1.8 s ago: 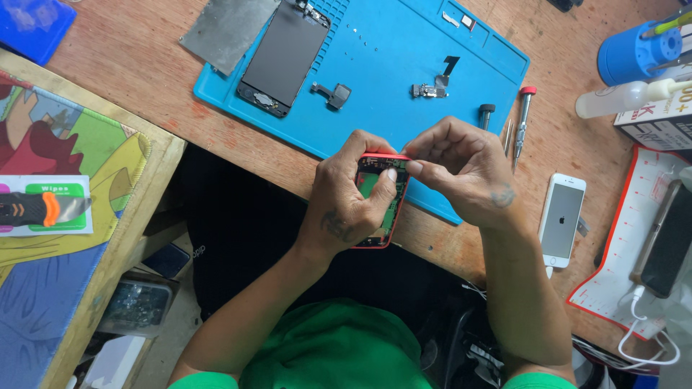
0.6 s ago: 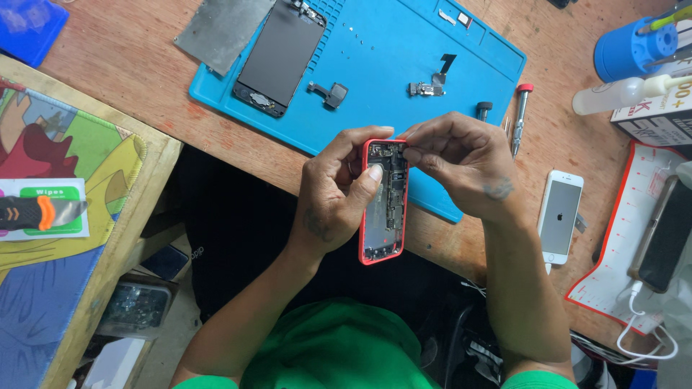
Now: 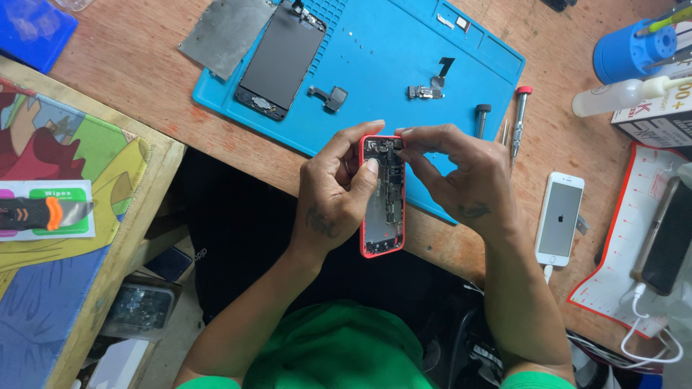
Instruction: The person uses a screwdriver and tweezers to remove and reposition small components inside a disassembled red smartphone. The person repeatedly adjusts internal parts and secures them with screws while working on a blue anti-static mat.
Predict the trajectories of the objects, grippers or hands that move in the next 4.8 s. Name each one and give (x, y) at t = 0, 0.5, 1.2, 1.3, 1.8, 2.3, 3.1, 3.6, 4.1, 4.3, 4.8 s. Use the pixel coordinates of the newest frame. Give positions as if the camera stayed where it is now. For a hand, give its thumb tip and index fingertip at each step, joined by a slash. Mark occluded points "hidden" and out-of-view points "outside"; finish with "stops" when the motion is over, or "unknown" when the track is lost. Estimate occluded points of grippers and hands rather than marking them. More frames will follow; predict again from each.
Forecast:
red smartphone housing: (383, 197) (379, 195) (380, 190) (378, 190) (374, 193) (374, 191) (370, 191) (363, 190) (376, 189) (375, 184) (377, 180)
black-capped precision screwdriver: (480, 129) (480, 129) (480, 129) (480, 129) (480, 129) (480, 129) (480, 129) (480, 129) (490, 153) (498, 139) (549, 83)
small camera module: (397, 145) hidden hidden hidden (384, 141) (415, 125) (416, 159) stops
left hand: (372, 164)/(380, 125) (371, 160)/(377, 122) (371, 153)/(372, 121) (368, 153)/(370, 122) (363, 155)/(366, 127) (364, 152)/(368, 129) (362, 155)/(366, 120) (354, 154)/(363, 133) (366, 152)/(378, 123) (370, 149)/(374, 121) (372, 139)/(370, 126)
right hand: (405, 153)/(409, 135) (400, 154)/(400, 143) (389, 169)/(382, 141) (388, 169)/(381, 141) (386, 155)/(386, 143) (416, 133)/(415, 124) (472, 133)/(473, 123) (466, 144)/(476, 137) (452, 146)/(468, 137) (470, 131)/(477, 126) (530, 78)/(550, 64)

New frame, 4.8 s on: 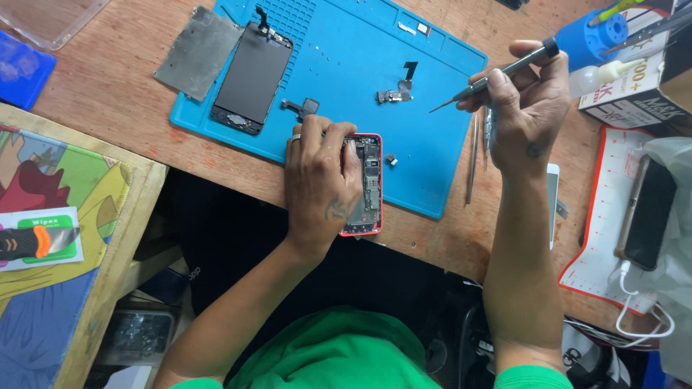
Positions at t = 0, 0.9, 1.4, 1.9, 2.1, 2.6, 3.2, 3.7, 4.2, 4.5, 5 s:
black-capped precision screwdriver: (495, 77) (426, 8) (418, 4) (498, 64) (452, 114) (428, 136) (435, 137) (438, 146) (438, 153) (443, 145) (431, 137)
left hand: (354, 146)/(350, 133) (342, 144)/(348, 130) (343, 148)/(351, 134) (351, 149)/(349, 129) (374, 151)/(360, 124) (375, 162)/(372, 140) (373, 160)/(369, 152) (372, 163)/(369, 154) (371, 163)/(368, 157) (367, 162)/(358, 142) (349, 157)/(356, 132)
right hand: (498, 74)/(516, 59) (421, 4)/outside outside (516, 61)/(545, 44) (471, 107)/(482, 88) (444, 126)/(448, 106) (452, 129)/(465, 106) (444, 142)/(470, 123) (431, 153)/(470, 127) (431, 144)/(473, 120) (421, 134)/(461, 111)

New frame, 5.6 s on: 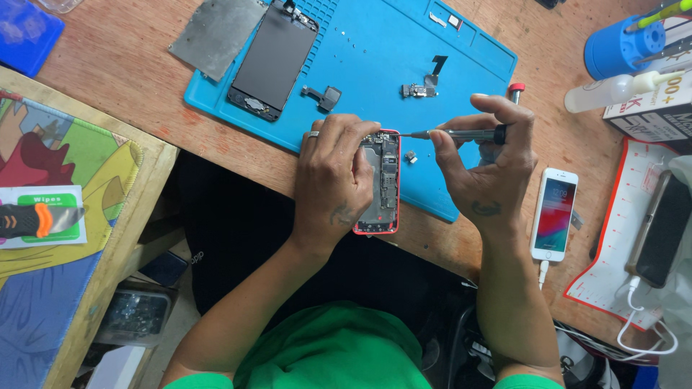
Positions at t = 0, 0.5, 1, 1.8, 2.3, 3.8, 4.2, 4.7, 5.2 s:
black-capped precision screwdriver: (452, 135) (450, 135) (433, 129) (421, 125) (426, 125) (466, 141) (469, 119) stops
small camera module: (411, 158) (411, 158) (411, 158) (411, 158) (411, 158) (411, 158) (411, 158) (410, 156) (397, 138)
right hand: (437, 131)/(480, 109) (435, 130)/(475, 104) (410, 133)/(444, 85) (417, 119)/(431, 93) (415, 119)/(438, 96) (461, 153)/(477, 152) (433, 156)/(430, 144) (418, 161)/(412, 152) (404, 144)/(405, 131)

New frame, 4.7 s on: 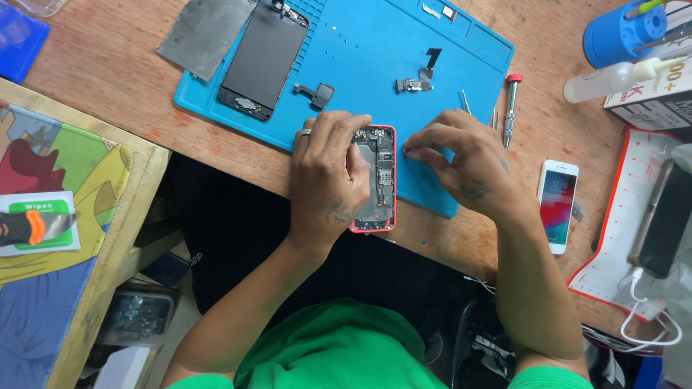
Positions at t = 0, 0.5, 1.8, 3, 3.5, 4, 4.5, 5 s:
red smartphone housing: (373, 178) (375, 179) (382, 179) (382, 179) (383, 179) (381, 185) (381, 187) (389, 198)
small camera module: (407, 151) (393, 134) (391, 135) hidden hidden (396, 141) hidden hidden
left hand: (354, 148)/(364, 119) (357, 149)/(367, 120) (365, 151)/(376, 118) (368, 152)/(377, 119) (368, 147)/(374, 112) (366, 150)/(364, 122) (372, 154)/(367, 126) (391, 165)/(382, 134)
right hand: (417, 156)/(410, 146) (402, 139)/(403, 126) (398, 135)/(409, 130) (411, 168)/(402, 132) (416, 155)/(399, 130) (412, 135)/(405, 127) (411, 141)/(406, 135) (415, 145)/(405, 143)

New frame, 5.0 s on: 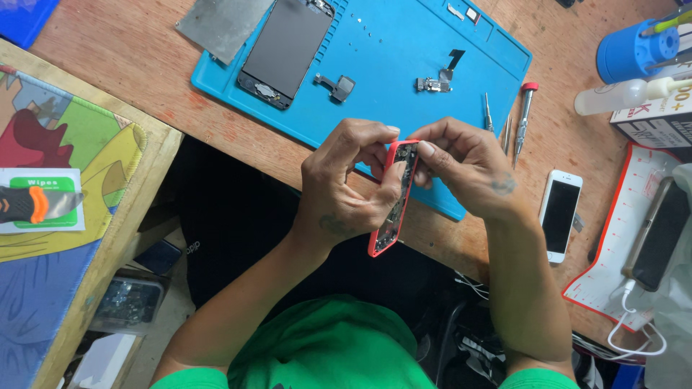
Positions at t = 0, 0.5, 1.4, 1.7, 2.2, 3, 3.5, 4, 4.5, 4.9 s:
red smartphone housing: (394, 198) (396, 200) (389, 193) (390, 193) (387, 194) (386, 192) (387, 192) (390, 182) (376, 182) (372, 186)
left hand: (400, 164)/(394, 132) (417, 179)/(406, 146) (395, 157)/(390, 138) (392, 157)/(388, 139) (393, 152)/(394, 131) (383, 144)/(391, 125) (386, 148)/(390, 130) (390, 146)/(395, 116) (397, 152)/(396, 127) (394, 156)/(391, 137)
right hand: (422, 146)/(411, 144) (425, 148)/(415, 144) (426, 146)/(417, 141) (423, 147)/(416, 142) (419, 148)/(415, 137) (416, 154)/(416, 140) (417, 151)/(418, 136) (418, 148)/(420, 131) (406, 151)/(409, 136) (401, 154)/(405, 139)

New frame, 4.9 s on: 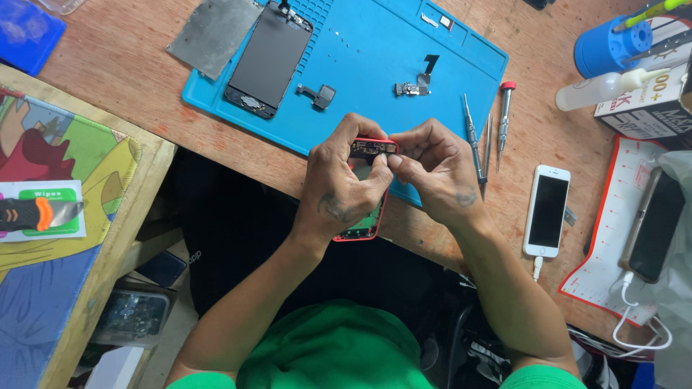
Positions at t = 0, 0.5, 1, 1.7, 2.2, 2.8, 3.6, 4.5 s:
left hand: (384, 160)/(380, 142) (383, 159)/(378, 144) (379, 174)/(380, 130) (383, 169)/(383, 133) (382, 158)/(382, 142) (382, 160)/(380, 144) (383, 164)/(379, 150) (386, 165)/(384, 152)

